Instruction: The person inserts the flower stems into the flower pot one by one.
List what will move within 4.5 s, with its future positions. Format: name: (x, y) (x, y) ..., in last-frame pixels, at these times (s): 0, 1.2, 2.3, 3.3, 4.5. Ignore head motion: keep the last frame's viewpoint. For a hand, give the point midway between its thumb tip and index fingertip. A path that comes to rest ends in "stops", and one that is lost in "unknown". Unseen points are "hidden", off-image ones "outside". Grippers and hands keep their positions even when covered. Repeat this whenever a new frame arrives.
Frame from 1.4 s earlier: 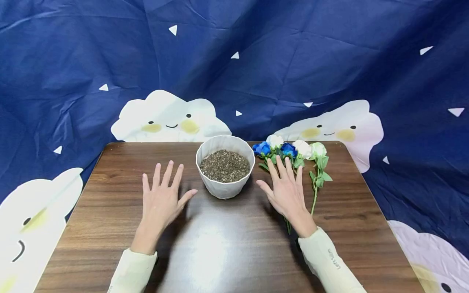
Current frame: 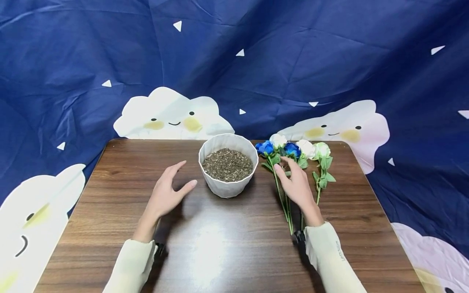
bright blue rose: (273, 168) (273, 168) (273, 169) (276, 151) (290, 126)
left hand: (197, 171) (202, 161) (207, 161) stops
right hand: (283, 160) (279, 171) (279, 175) (279, 161) (290, 139)

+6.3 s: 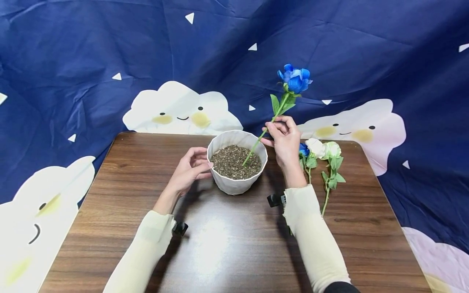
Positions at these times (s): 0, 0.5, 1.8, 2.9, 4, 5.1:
bright blue rose: (279, 111) (269, 110) (243, 116) (239, 124) (249, 119) (244, 117)
right hand: (275, 122) (267, 118) (246, 129) (245, 134) (253, 131) (280, 132)

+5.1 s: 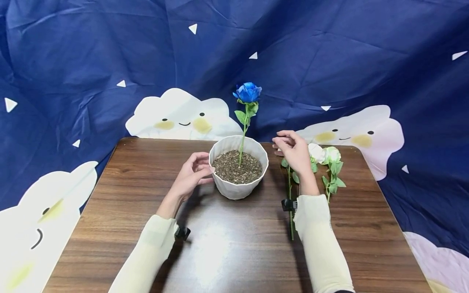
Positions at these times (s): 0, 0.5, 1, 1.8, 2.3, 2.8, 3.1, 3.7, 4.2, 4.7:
white rose: (288, 169) (288, 169) (288, 169) (288, 169) (288, 170) (287, 167) (288, 165) (296, 152) (301, 146) (309, 139)
right hand: (281, 137) (294, 151) (297, 163) (294, 172) (292, 176) (292, 171) (291, 168) (299, 157) (303, 151) (311, 143)

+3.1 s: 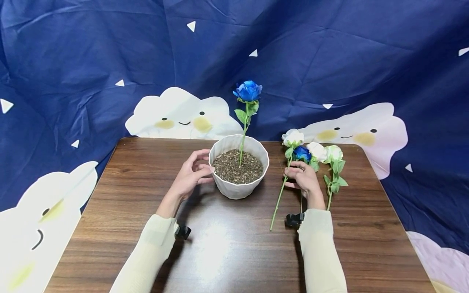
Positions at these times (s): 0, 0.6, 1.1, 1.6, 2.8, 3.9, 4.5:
white rose: (289, 165) (297, 153) (302, 147) (311, 139) (320, 114) (274, 105) (261, 107)
right hand: (293, 167) (300, 157) (304, 150) (312, 142) (312, 123) (274, 118) (264, 121)

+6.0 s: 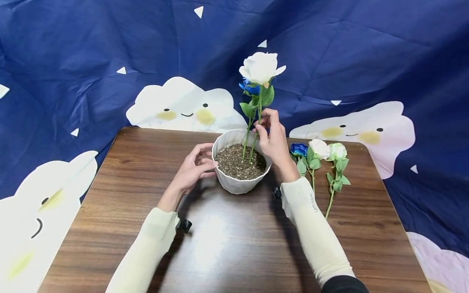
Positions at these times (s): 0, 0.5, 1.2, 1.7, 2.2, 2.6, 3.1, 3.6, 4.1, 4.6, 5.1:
right hand: (265, 120) (263, 120) (258, 122) (266, 123) (266, 129) (280, 129) (300, 133) (312, 142) (316, 156) (322, 167) (317, 175)

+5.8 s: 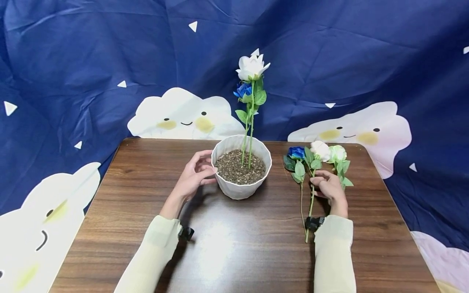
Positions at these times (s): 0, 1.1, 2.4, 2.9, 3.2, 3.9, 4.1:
pale pink rose: (314, 172) (324, 152) (339, 123) (334, 110) (327, 105) (298, 105) (290, 104)
right hand: (318, 175) (323, 158) (335, 128) (329, 118) (320, 115) (293, 117) (287, 118)

